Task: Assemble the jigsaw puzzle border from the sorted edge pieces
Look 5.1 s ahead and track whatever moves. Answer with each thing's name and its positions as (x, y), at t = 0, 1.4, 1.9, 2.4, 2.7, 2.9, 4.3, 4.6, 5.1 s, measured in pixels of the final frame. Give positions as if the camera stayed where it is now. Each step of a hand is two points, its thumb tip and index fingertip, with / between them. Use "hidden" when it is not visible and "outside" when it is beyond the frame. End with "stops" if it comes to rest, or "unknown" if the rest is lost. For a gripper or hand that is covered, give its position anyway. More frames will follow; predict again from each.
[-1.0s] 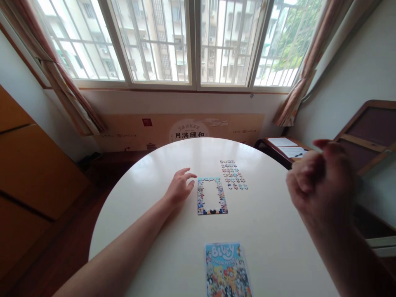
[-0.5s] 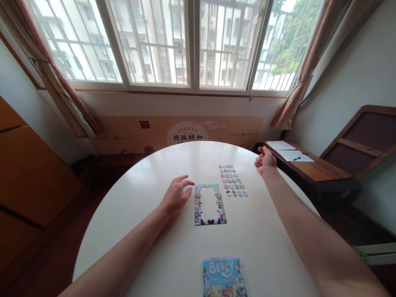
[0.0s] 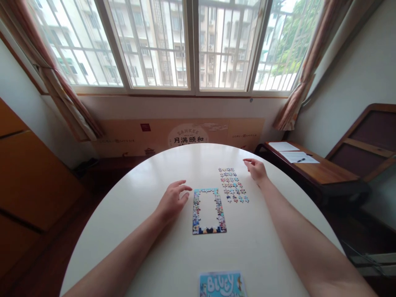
light blue and white jigsaw piece: (231, 174) (231, 174) (231, 174) (231, 174) (231, 174) (231, 174) (215, 189) stops
left hand: (187, 193)/(192, 191) (187, 195)/(192, 193) (187, 195)/(192, 194) (187, 195)/(192, 195) (187, 196)/(192, 195) (187, 195)/(192, 195) (191, 197)/(196, 195) (191, 199)/(196, 197) (193, 202)/(198, 198)
right hand: (245, 162)/(244, 161) (243, 165)/(237, 161) (245, 162)/(239, 159) (235, 166)/(231, 165) (234, 170)/(232, 171) (231, 173)/(232, 173) (215, 191)/(216, 188) stops

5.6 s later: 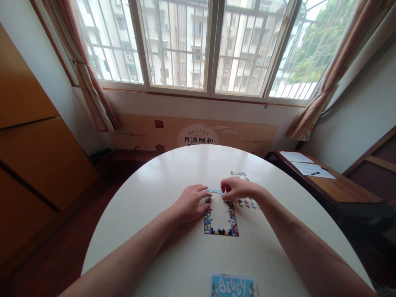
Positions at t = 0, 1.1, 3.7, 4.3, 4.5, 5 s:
left hand: (208, 206)/(212, 198) (209, 207)/(213, 199) (203, 191)/(203, 180) stops

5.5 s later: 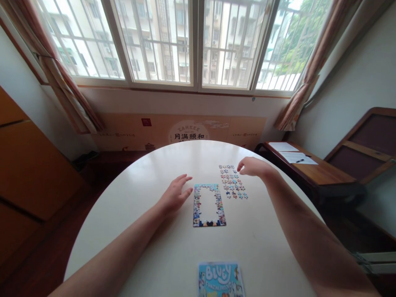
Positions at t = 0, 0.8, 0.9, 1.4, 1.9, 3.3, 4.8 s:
left hand: (191, 188)/(191, 179) (191, 190)/(193, 180) (191, 190)/(193, 180) (183, 181)/(188, 179) (177, 183)/(179, 185) (179, 184)/(183, 186) (181, 185)/(186, 188)
right hand: (244, 174)/(239, 173) (215, 187)/(220, 187) (214, 187)/(220, 187) (243, 156)/(242, 155) (241, 170)/(240, 169) (248, 173)/(244, 172) (251, 198)/(250, 197)

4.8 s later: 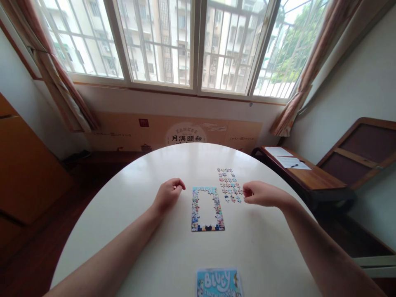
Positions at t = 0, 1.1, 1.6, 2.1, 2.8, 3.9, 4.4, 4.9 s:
light blue jigsaw piece: (244, 198) (206, 190) (212, 194) (207, 193) (208, 193) (207, 186) (204, 193) (204, 195)
left hand: (179, 189)/(184, 191) (191, 198)/(198, 194) (198, 199)/(202, 192) (202, 203)/(204, 193) (199, 201)/(201, 191) (198, 195)/(200, 184) (200, 194)/(201, 196) (202, 199)/(203, 203)
right hand: (249, 202)/(249, 201) (209, 189)/(204, 190) (216, 195)/(211, 196) (212, 200)/(208, 198) (212, 195)/(208, 194) (207, 188)/(205, 189) (203, 193)/(205, 197) (202, 196)/(204, 199)

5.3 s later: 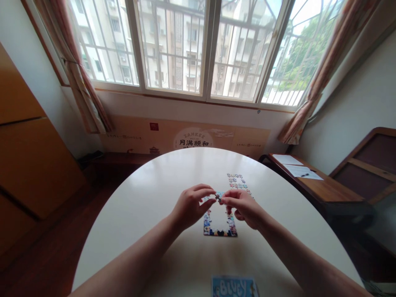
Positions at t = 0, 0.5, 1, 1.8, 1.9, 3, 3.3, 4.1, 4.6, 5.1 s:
left hand: (215, 200)/(217, 197) (215, 202)/(217, 205) (212, 200)/(214, 203) (209, 205)/(207, 194) (209, 205)/(207, 194) (214, 206)/(214, 196) (213, 206)/(212, 194) (213, 205)/(212, 193) (215, 208)/(216, 198) (208, 196)/(207, 187)
right hand: (220, 201)/(221, 203) (222, 202)/(222, 206) (220, 205)/(218, 206) (221, 198)/(219, 199) (221, 198)/(218, 199) (224, 198)/(219, 200) (224, 198)/(219, 199) (224, 198)/(218, 197) (223, 199)/(219, 201) (231, 193)/(223, 183)

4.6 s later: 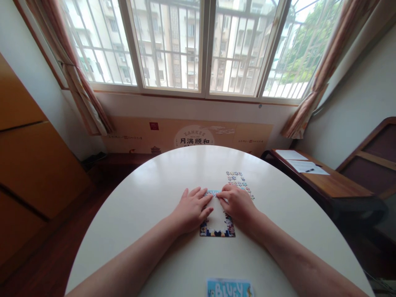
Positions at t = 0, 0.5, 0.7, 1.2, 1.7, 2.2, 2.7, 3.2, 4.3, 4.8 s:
multicolored jigsaw piece: hidden hidden hidden hidden (240, 196) (240, 196) (240, 195) (240, 193) (217, 199) (214, 199)
left hand: (213, 208)/(214, 197) (205, 196)/(204, 186) (206, 199)/(206, 189) (203, 195)/(204, 187) (189, 181)/(194, 191) (190, 182)/(193, 195) (193, 183)/(195, 194) (193, 183)/(195, 195) (215, 201)/(215, 204) (209, 202)/(210, 204)
right hand: (221, 198)/(217, 201) (229, 193)/(221, 182) (223, 202)/(215, 192) (237, 182)/(234, 172) (256, 179)/(251, 175) (240, 193)/(241, 194) (240, 196)/(241, 198) (241, 192)/(242, 197) (220, 196)/(219, 201) (215, 202)/(213, 200)

